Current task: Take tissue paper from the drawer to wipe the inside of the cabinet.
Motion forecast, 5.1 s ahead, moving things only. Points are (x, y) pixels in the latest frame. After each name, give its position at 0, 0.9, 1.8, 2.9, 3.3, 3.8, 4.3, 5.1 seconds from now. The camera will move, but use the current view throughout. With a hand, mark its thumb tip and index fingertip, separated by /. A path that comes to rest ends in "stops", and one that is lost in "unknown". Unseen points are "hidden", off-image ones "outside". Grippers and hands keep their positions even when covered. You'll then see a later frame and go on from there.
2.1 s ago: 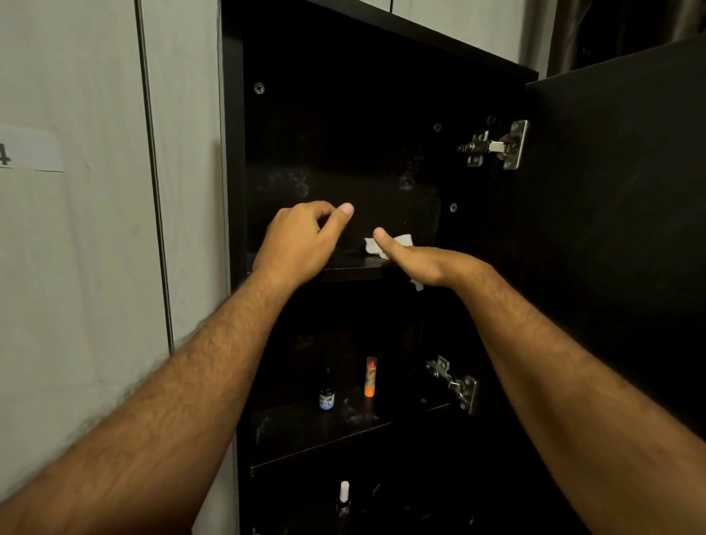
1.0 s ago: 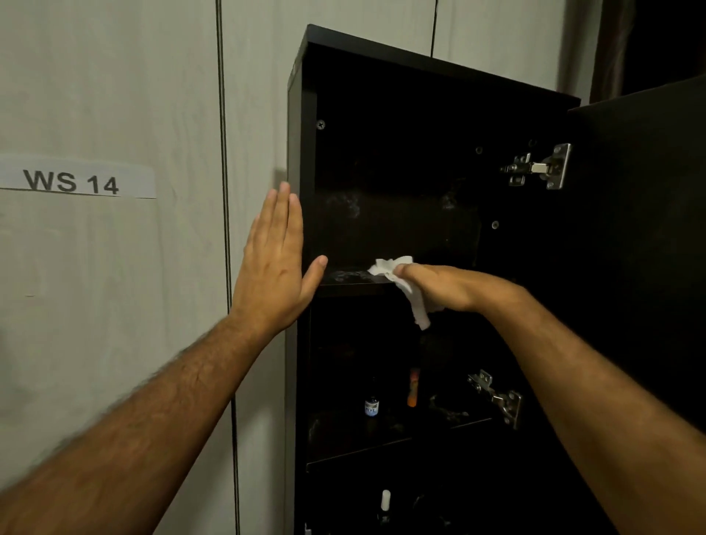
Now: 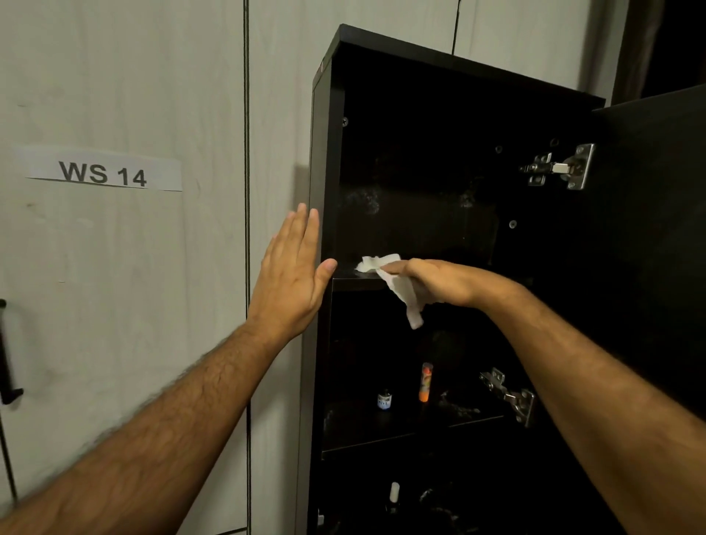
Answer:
crumpled white tissue: (398, 283) (358, 261) (350, 268) (361, 309) (424, 304) (460, 300) (510, 284) (527, 293)
left hand: (331, 257)/(310, 211) (323, 261)/(303, 216) (323, 261)/(305, 218) (325, 259)/(304, 215) (349, 253)/(338, 203) (417, 260)/(409, 216) (448, 242)/(432, 207) (439, 243)/(416, 220)
right hand: (392, 263)/(381, 280) (367, 263)/(360, 279) (337, 266)/(325, 281) (341, 291)/(331, 279) (410, 286)/(395, 279) (448, 286)/(430, 267) (507, 288)/(482, 283) (476, 262)/(482, 287)

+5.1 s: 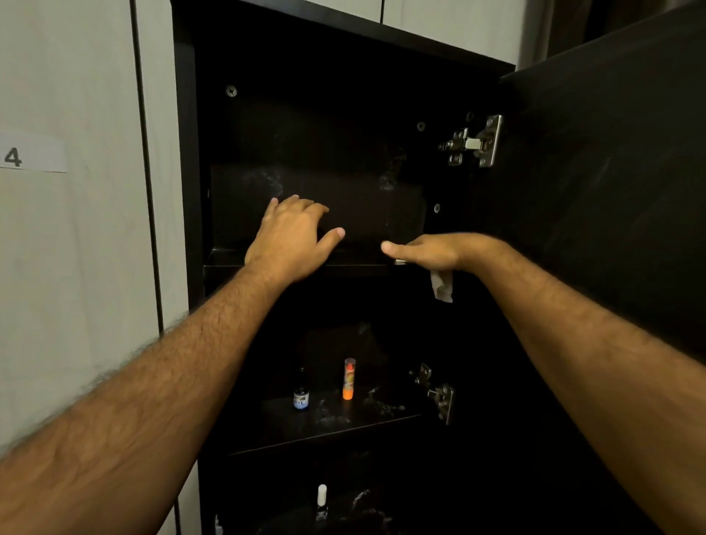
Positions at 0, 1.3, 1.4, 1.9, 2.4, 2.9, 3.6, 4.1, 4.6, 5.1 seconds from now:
crumpled white tissue: (439, 281) (445, 274) (445, 278) (420, 255) (406, 253) (404, 164) (426, 112) (418, 147) (387, 246) (377, 173)
left hand: (342, 227)/(324, 203) (340, 230)/(333, 213) (341, 232)/(334, 213) (343, 231)/(339, 210) (352, 224)/(349, 202) (361, 206)/(366, 188) (361, 224)/(356, 183) (359, 226)/(350, 181) stops
right hand: (383, 248)/(396, 275) (425, 258)/(428, 262) (427, 256)/(430, 260) (429, 254)/(421, 249) (405, 251)/(409, 254) (429, 150)/(415, 153) (395, 144)/(418, 111) (375, 155)/(416, 140) (401, 241)/(404, 240) (403, 154)/(397, 155)

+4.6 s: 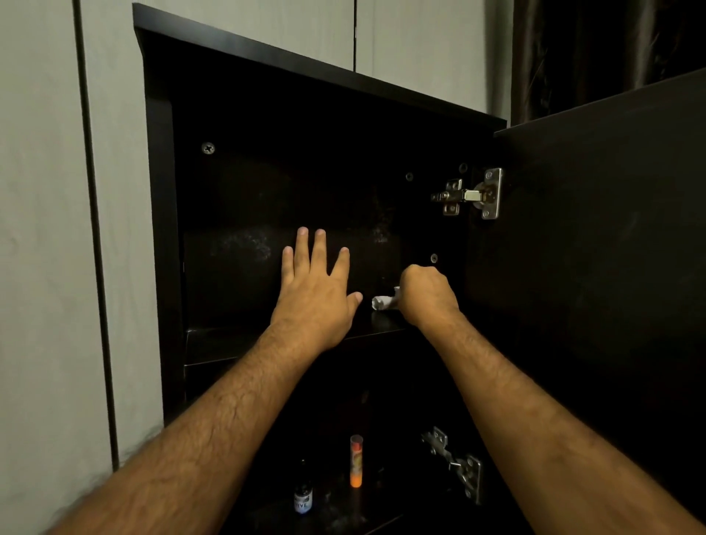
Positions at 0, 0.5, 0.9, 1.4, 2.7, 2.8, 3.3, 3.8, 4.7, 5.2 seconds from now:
crumpled white tissue: (386, 301) (372, 226) (376, 167) (372, 293) (354, 272) (353, 215) (346, 160) (339, 306) (316, 185) (328, 221)
left hand: (359, 287)/(343, 238) (359, 287)/(345, 238) (359, 287)/(345, 238) (358, 285)/(343, 236) (312, 261)/(296, 206) (311, 263)/(295, 208) (298, 266)/(285, 209) (307, 271)/(292, 215) (285, 264)/(270, 204) (290, 257)/(281, 194)
right hand: (400, 294)/(403, 293) (399, 206)/(391, 207) (404, 170)/(395, 161) (395, 273)/(390, 278) (371, 263)/(371, 259) (378, 215)/(372, 212) (372, 168)/(357, 149) (365, 284)/(359, 287) (352, 186)/(341, 182) (352, 221)/(349, 220)

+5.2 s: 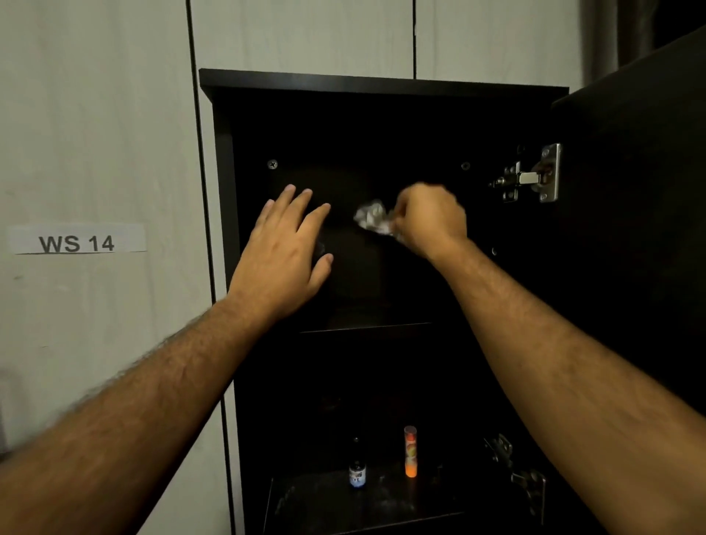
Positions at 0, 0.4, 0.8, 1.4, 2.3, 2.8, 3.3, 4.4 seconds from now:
crumpled white tissue: (376, 218) (365, 145) (351, 286) (341, 167) (349, 150) (311, 305) (324, 154) (293, 153)
left hand: (331, 251)/(323, 197) (317, 240)/(315, 188) (315, 244)/(312, 192) (275, 225)/(258, 154) (257, 202)/(235, 131) (255, 200)/(231, 133) (245, 199)/(223, 136) (238, 195)/(210, 137)
right hand: (399, 216)/(397, 216) (382, 150)/(377, 156) (365, 284)/(366, 282) (361, 173)/(355, 170) (354, 147)/(350, 146) (328, 296)/(325, 300) (326, 153)/(326, 152) (302, 155)/(300, 151)

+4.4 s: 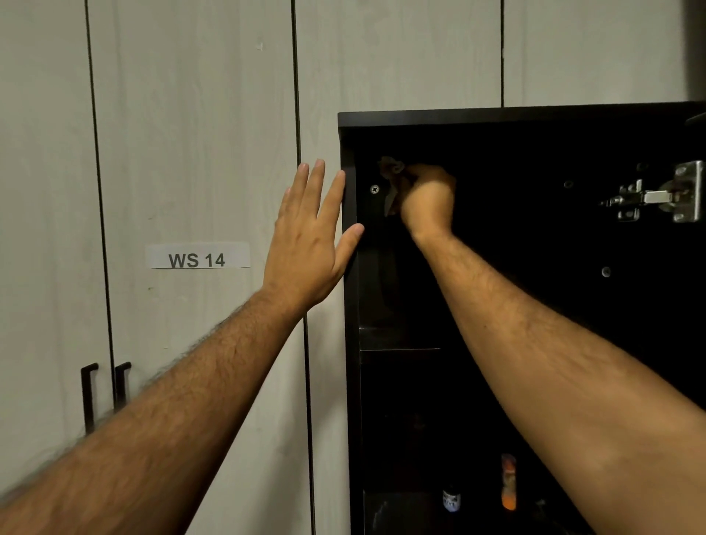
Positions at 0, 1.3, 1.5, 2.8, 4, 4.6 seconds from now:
crumpled white tissue: (393, 178) (388, 231) (365, 240) (363, 189) (363, 292) (362, 328)
left hand: (356, 219)/(334, 169) (352, 228)/(322, 178) (350, 237)/(322, 185) (339, 226)/(313, 165) (346, 241)/(313, 191) (337, 245)/(300, 201)
right hand: (402, 179)/(398, 176) (410, 231)/(402, 230) (368, 246)/(360, 238) (377, 184)/(363, 178) (368, 295)/(364, 295) (358, 316)/(358, 311)

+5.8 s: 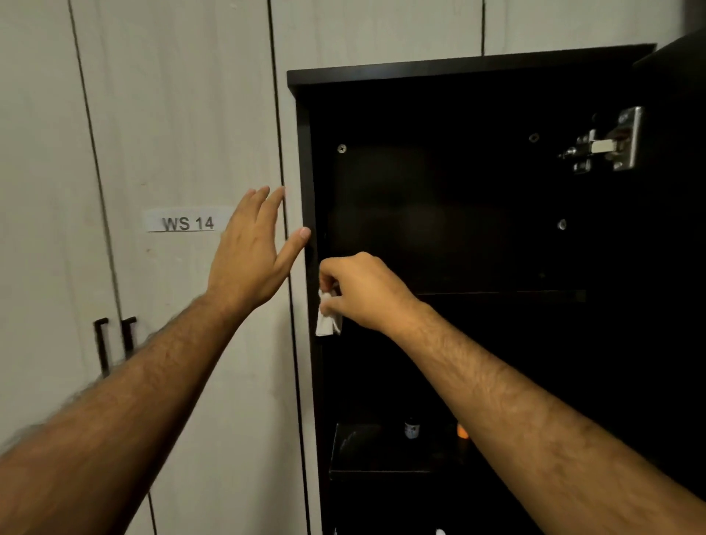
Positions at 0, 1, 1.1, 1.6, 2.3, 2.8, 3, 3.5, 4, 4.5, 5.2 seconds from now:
crumpled white tissue: (328, 317) (560, 297) (547, 283) (495, 268) (511, 204) (524, 150) (539, 114) (516, 158) (532, 249) (525, 274) (457, 290)
left hand: (304, 226)/(275, 185) (393, 228)/(387, 189) (410, 233)/(403, 198) (406, 237)/(403, 221) (400, 239)/(401, 222) (428, 242)/(426, 230) (425, 240)/(426, 229) (426, 249)/(425, 239) (423, 248)/(421, 243) (419, 242)/(423, 238) (307, 268)/(309, 248)
right hand: (319, 305)/(325, 291) (565, 291)/(529, 285) (562, 285)/(537, 281) (501, 270)/(494, 267) (508, 265)/(502, 267) (528, 158)/(518, 152) (546, 124)/(544, 135) (518, 159)/(525, 160) (542, 240)/(539, 242) (538, 277)/(525, 274) (459, 292)/(451, 289)

